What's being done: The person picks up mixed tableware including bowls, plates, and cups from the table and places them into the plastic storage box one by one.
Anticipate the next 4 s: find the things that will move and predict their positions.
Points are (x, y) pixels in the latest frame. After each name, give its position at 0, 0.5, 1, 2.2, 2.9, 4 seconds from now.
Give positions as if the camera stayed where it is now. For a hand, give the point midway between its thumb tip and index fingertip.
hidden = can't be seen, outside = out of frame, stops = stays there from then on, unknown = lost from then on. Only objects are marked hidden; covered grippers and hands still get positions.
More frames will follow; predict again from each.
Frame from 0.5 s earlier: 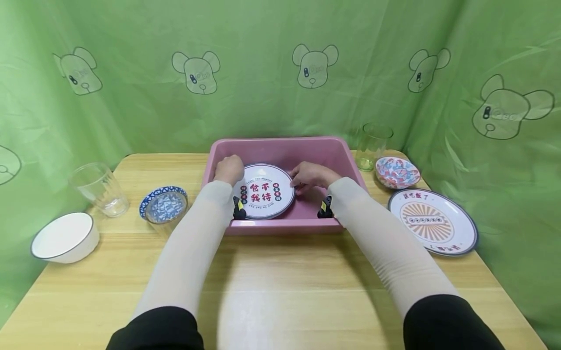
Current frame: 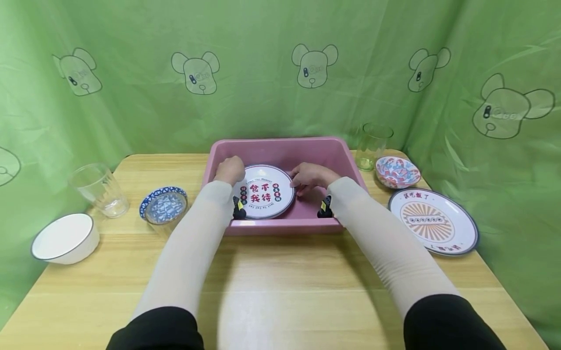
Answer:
left hand: (253, 174) (259, 173) (257, 164) (218, 180) (245, 188) (257, 222)
right hand: (303, 183) (302, 180) (305, 171) (337, 153) (370, 156) (408, 169)

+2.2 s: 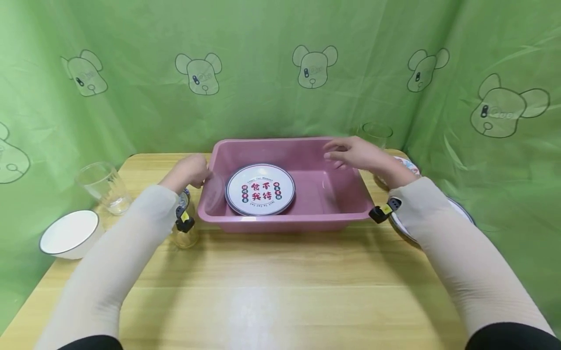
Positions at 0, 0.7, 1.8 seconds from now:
left hand: (220, 178) (247, 185) (258, 219)
right hand: (337, 152) (369, 155) (407, 167)

